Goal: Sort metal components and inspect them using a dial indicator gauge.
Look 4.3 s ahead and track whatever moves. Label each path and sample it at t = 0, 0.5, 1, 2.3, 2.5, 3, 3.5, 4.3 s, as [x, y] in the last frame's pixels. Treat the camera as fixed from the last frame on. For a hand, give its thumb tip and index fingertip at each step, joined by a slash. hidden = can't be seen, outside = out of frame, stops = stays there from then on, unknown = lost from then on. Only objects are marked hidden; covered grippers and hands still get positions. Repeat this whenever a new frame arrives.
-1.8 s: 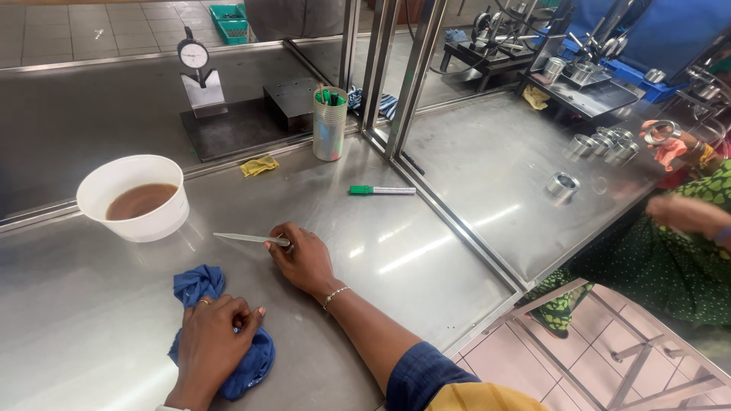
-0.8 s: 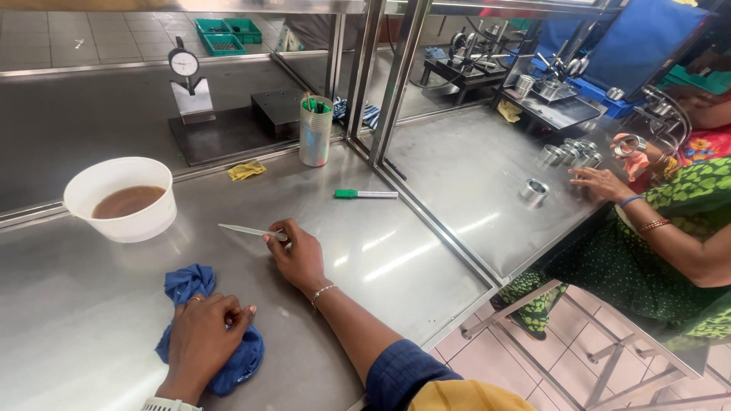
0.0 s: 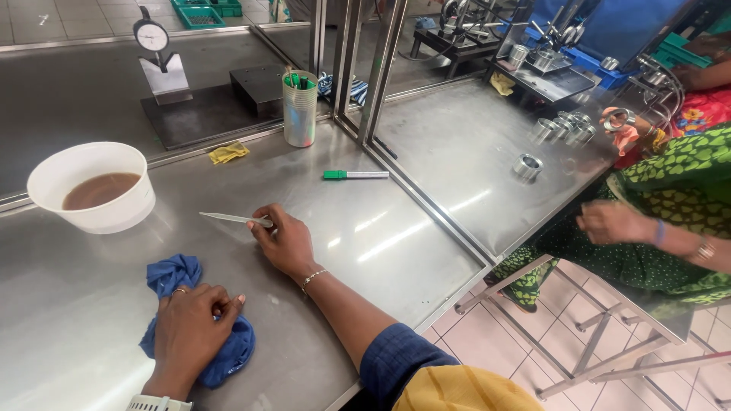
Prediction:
right hand: [250, 224]/[260, 216] [247, 225]/[257, 216] [250, 222]/[251, 209] [242, 236]/[229, 210] [248, 232]/[235, 206] [240, 236]/[234, 208] [236, 239]/[228, 216] [240, 239]/[229, 218]

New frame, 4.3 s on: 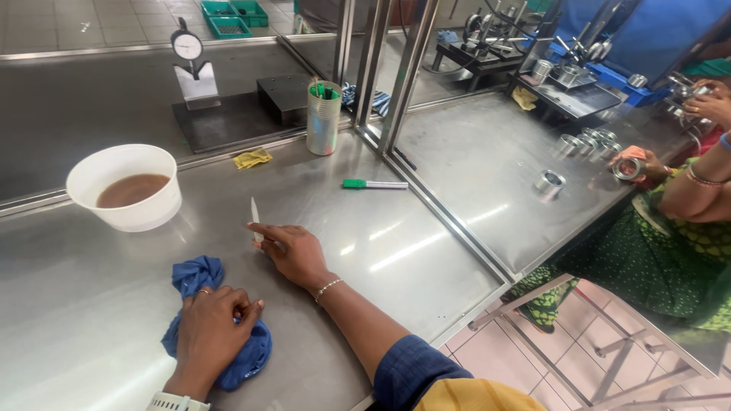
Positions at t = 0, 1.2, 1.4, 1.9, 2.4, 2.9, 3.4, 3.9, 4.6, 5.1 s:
clear plastic dropper: [256, 223] [238, 225] [235, 226] [233, 228] [236, 229] [239, 227] [237, 236] [242, 232] [234, 242] [245, 229]
right hand: [260, 244]/[251, 223] [248, 248]/[241, 225] [249, 250]/[240, 227] [252, 252]/[239, 228] [247, 253]/[244, 229] [250, 251]/[243, 226] [255, 238]/[261, 225] [257, 239]/[267, 228] [256, 237]/[272, 244] [259, 237]/[270, 229]

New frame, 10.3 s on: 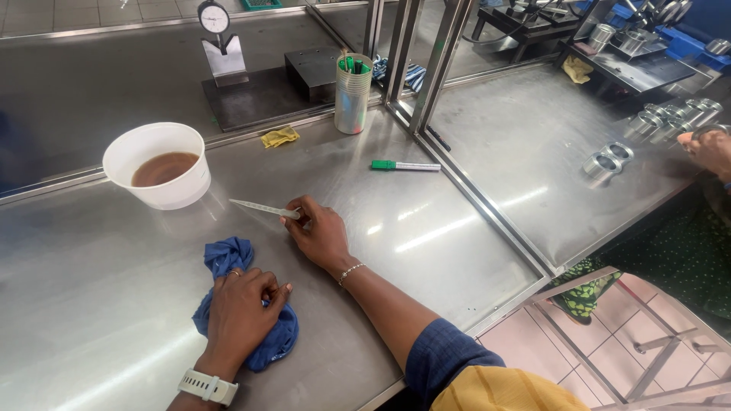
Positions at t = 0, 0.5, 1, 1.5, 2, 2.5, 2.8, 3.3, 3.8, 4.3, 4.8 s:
clear plastic dropper: [265, 208] [267, 209] [267, 208] [267, 207] [267, 207] [265, 207] [265, 208] [265, 207] [263, 209] [248, 225] [263, 204]
blue cloth: [244, 305] [247, 305] [247, 305] [246, 305] [246, 305] [246, 304] [247, 303] [247, 304] [246, 304] [210, 293] [213, 297]
left hand: [290, 287]/[272, 303] [291, 287]/[274, 301] [291, 287]/[273, 301] [292, 288]/[274, 302] [292, 287]/[274, 302] [291, 287]/[273, 300] [291, 286]/[274, 300] [292, 286]/[273, 300] [287, 285]/[270, 296] [233, 266]/[221, 272] [228, 269]/[193, 238]

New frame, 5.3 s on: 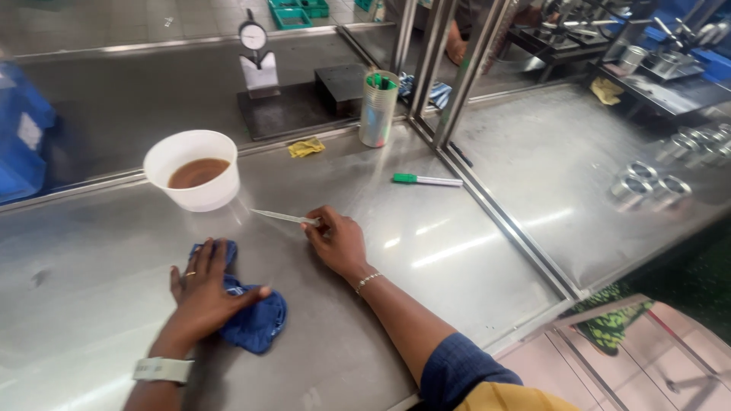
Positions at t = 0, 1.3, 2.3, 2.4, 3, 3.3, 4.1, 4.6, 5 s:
clear plastic dropper: [286, 217] [285, 217] [286, 218] [284, 217] [288, 214] [282, 215] [286, 214] [275, 233] [285, 218]
blue cloth: [238, 299] [220, 275] stops
left hand: [266, 294]/[220, 239] [245, 274]/[232, 248] stops
right hand: [304, 226]/[313, 218] [303, 228]/[312, 220] [303, 228]/[311, 219] [303, 228]/[311, 218] [302, 227]/[307, 216] [304, 225]/[308, 217] [307, 223]/[304, 211] [299, 229]/[313, 238] [304, 226]/[309, 217]

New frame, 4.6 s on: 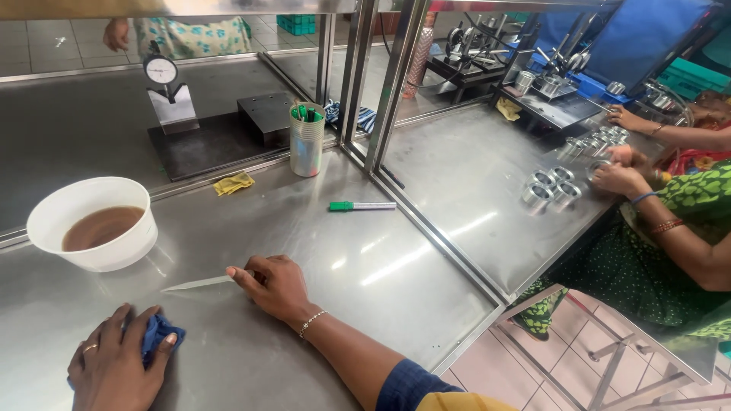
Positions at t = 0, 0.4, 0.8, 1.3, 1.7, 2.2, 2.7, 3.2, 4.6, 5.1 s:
clear plastic dropper: [203, 282] [213, 264] [208, 275] [206, 278] [206, 275] [214, 264] [213, 268] [212, 271] [208, 277] [217, 264]
right hand: [231, 273]/[248, 279] [236, 270]/[241, 258] [232, 273]/[245, 273] [232, 269]/[247, 268] [236, 272]/[248, 268] [238, 270]/[246, 258] [235, 268]/[247, 260] [235, 268]/[247, 262] [233, 270]/[251, 279] [241, 270]/[246, 257]

